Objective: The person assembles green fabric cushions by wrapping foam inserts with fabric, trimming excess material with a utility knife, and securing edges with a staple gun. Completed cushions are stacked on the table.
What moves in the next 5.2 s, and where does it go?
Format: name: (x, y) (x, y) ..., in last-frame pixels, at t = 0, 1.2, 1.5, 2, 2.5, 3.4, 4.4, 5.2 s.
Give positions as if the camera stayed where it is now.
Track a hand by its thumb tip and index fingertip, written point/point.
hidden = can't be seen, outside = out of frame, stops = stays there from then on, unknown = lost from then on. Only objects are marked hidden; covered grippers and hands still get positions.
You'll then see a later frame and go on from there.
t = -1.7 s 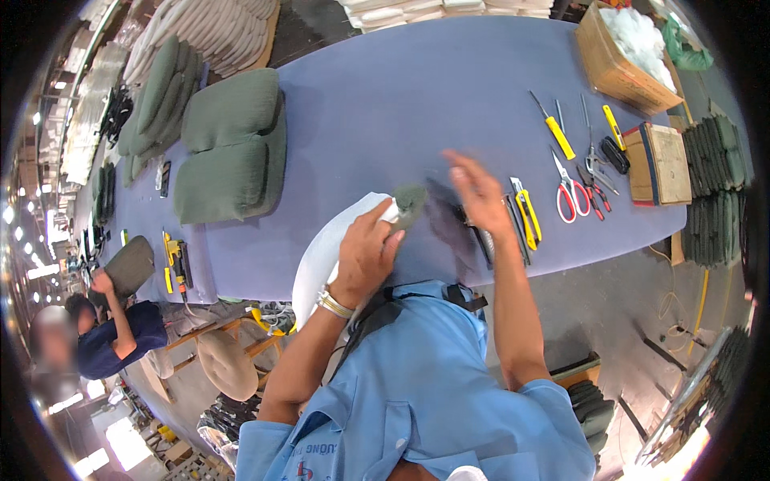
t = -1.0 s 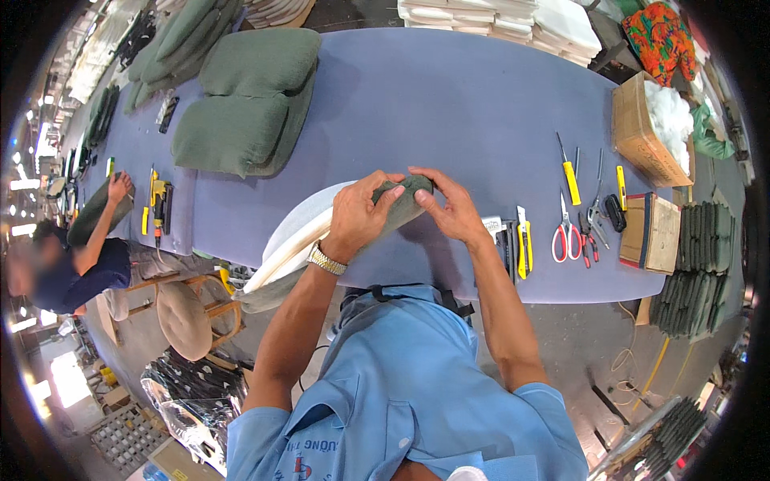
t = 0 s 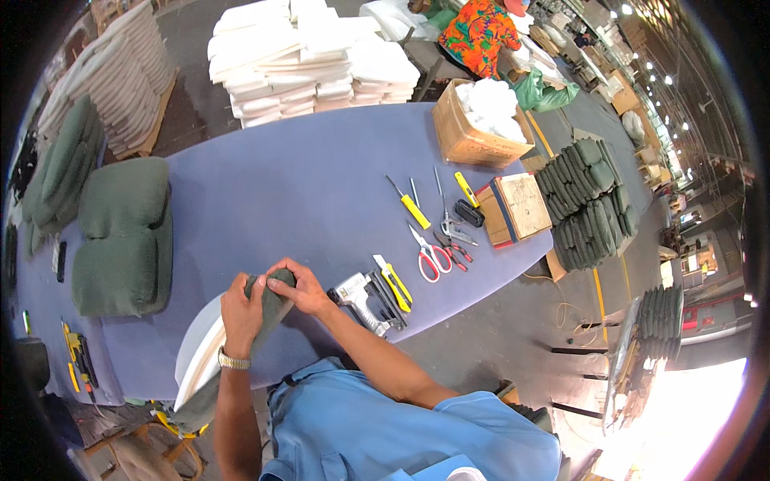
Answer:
green fabric cushion with white foam insert: (219, 337) (252, 297) (261, 286) (251, 293) (221, 300) (202, 285) (224, 273) (221, 271)
silver pneumatic staple gun: (365, 303) (365, 303) (365, 303) (365, 303) (365, 303) (365, 303) (365, 303) (344, 298)
left hand: (257, 280)/(248, 290) (209, 378)/(206, 360) (224, 342)/(231, 331) (229, 343)/(240, 329) (239, 363)/(212, 355) (216, 362)/(192, 344) (210, 360)/(198, 347) (215, 347)/(199, 330)
right hand: (268, 284)/(269, 277) (303, 219)/(300, 206) (307, 266)/(299, 252) (256, 347)/(258, 341) (220, 342)/(235, 339) (202, 345)/(217, 342) (265, 337)/(267, 329) (339, 301)/(352, 273)

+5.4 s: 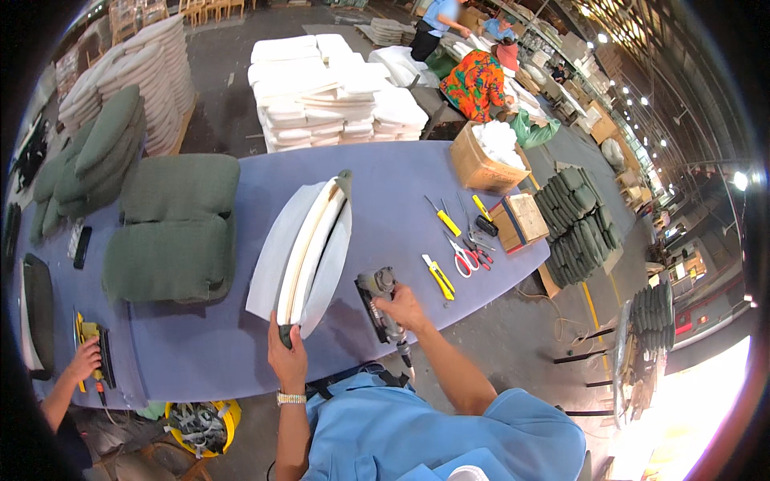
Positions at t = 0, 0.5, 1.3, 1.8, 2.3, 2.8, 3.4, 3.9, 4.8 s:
green fabric cushion with white foam insert: (306, 255) (303, 257) (305, 260) (289, 258) (286, 261) (292, 263) (293, 260) (328, 260) (272, 276)
silver pneumatic staple gun: (381, 302) (343, 318) (312, 330) (304, 329) (307, 330) (306, 334) (349, 333) (387, 306) (402, 301)
left hand: (297, 328)/(276, 314) (304, 325)/(276, 309) (316, 338)/(279, 309) (298, 335)/(274, 320) (295, 332)/(274, 315) (302, 345)/(278, 322) (305, 330)/(275, 315) (312, 331)/(291, 305) (283, 301)/(276, 286)
right hand: (376, 305)/(383, 291) (353, 334)/(351, 304) (332, 342)/(316, 317) (322, 337)/(310, 311) (324, 339)/(312, 314) (322, 344)/(306, 321) (359, 343)/(349, 317) (394, 304)/(389, 283) (317, 274)/(316, 277)

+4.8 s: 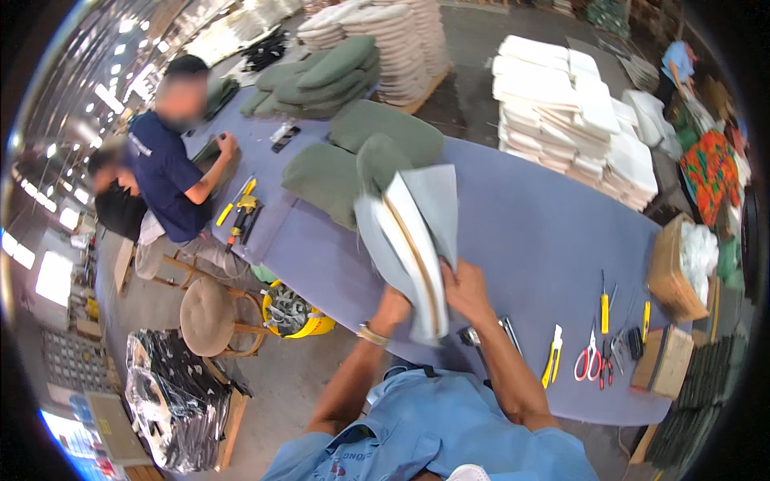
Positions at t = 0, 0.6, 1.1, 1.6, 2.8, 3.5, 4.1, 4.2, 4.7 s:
green fabric cushion with white foam insert: (407, 240) (424, 329) (443, 333) (437, 333) (432, 339) (433, 337) (427, 331) stops
large yellow and black utility knife: (552, 357) (552, 357) (553, 353) (536, 334) (491, 321) (493, 334) (488, 320) (487, 320) (480, 318)
left hand: (399, 264)/(408, 251) (439, 306)/(437, 287) (474, 268)/(490, 261) (488, 279)/(488, 268) (488, 277)/(482, 277) (478, 268)/(475, 267) (488, 272)/(483, 266) stops
right hand: (441, 264)/(443, 267) (436, 355)/(452, 365) (550, 357)/(564, 350) (530, 328)/(536, 327) (486, 305)/(494, 304) (485, 319)/(491, 322) (482, 304)/(485, 305) (481, 304)/(484, 305) (474, 303)/(480, 305)

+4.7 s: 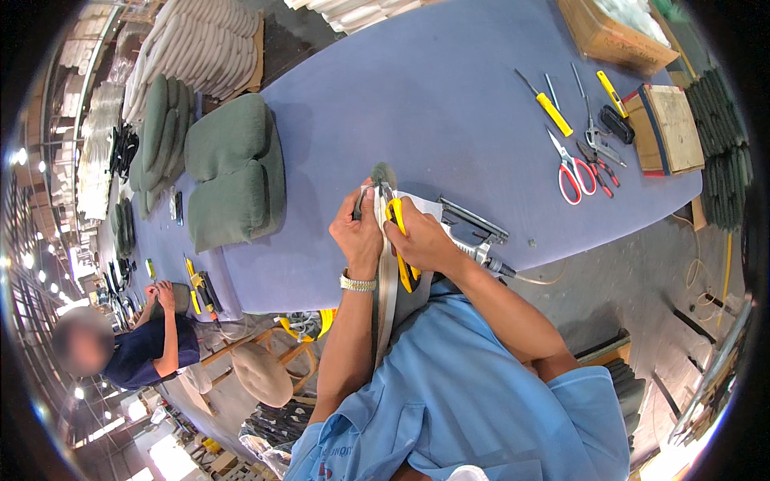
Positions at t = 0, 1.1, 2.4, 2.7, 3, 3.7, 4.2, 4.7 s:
green fabric cushion with white foam insert: (387, 267) (398, 263) (435, 268) (436, 266) (436, 266) (436, 266) (429, 265) (357, 239)
silver pneumatic staple gun: (470, 234) (470, 234) (470, 234) (470, 234) (487, 219) (518, 189) (505, 212) (505, 212)
large yellow and black utility knife: (399, 238) (429, 245) (524, 179) stops
left hand: (369, 191)/(369, 184) (370, 193)/(373, 183) outside unknown
right hand: (388, 225)/(399, 219) (417, 231)/(427, 224) (423, 166)/(418, 150) (483, 160)/(480, 147) (495, 210)/(488, 190) (519, 191)/(526, 176) (438, 134)/(439, 146) (414, 99)/(402, 106)

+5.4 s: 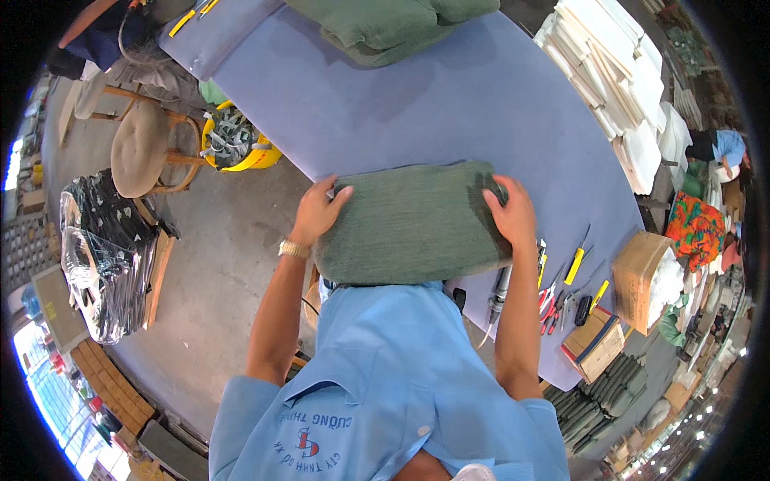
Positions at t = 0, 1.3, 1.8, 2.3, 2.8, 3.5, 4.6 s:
green fabric cushion with white foam insert: (413, 224) (420, 242) (413, 239) (405, 214) (396, 180) (397, 191) (472, 170)
left hand: (351, 194)/(336, 176) (393, 168)/(381, 174) (389, 163)/(377, 171) (382, 159)/(365, 167) (460, 155)/(432, 165) (465, 159)/(436, 158) (408, 205)/(401, 189)
right hand: (483, 194)/(492, 178) (394, 160)/(412, 165) (435, 168)/(452, 177) (508, 124)/(506, 127) (522, 173)/(517, 165) (519, 159)/(503, 175) (469, 180)/(457, 134)

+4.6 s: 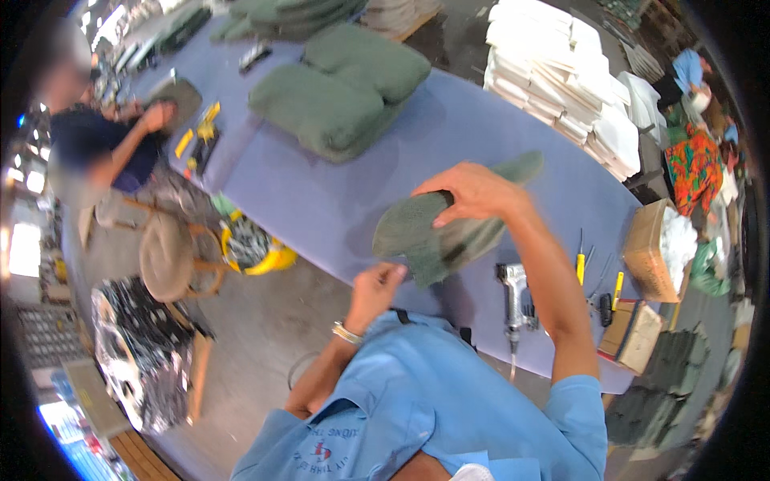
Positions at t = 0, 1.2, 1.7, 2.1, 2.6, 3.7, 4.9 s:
green fabric cushion with white foam insert: (451, 222) (463, 222) (481, 217) (491, 219) (489, 216) (395, 203) (400, 215)
left hand: (400, 267)/(393, 256) (412, 279)/(429, 233) (424, 274)/(440, 235) (466, 256)/(473, 213) (536, 156)/(523, 151) (326, 207)/(321, 168) (358, 160)/(349, 172)
right hand: (433, 230)/(414, 197) (479, 240)/(495, 232) (497, 213)/(510, 202) (518, 173)/(525, 170) (540, 164)/(525, 157) (493, 190)/(463, 184) (458, 209)/(443, 233)

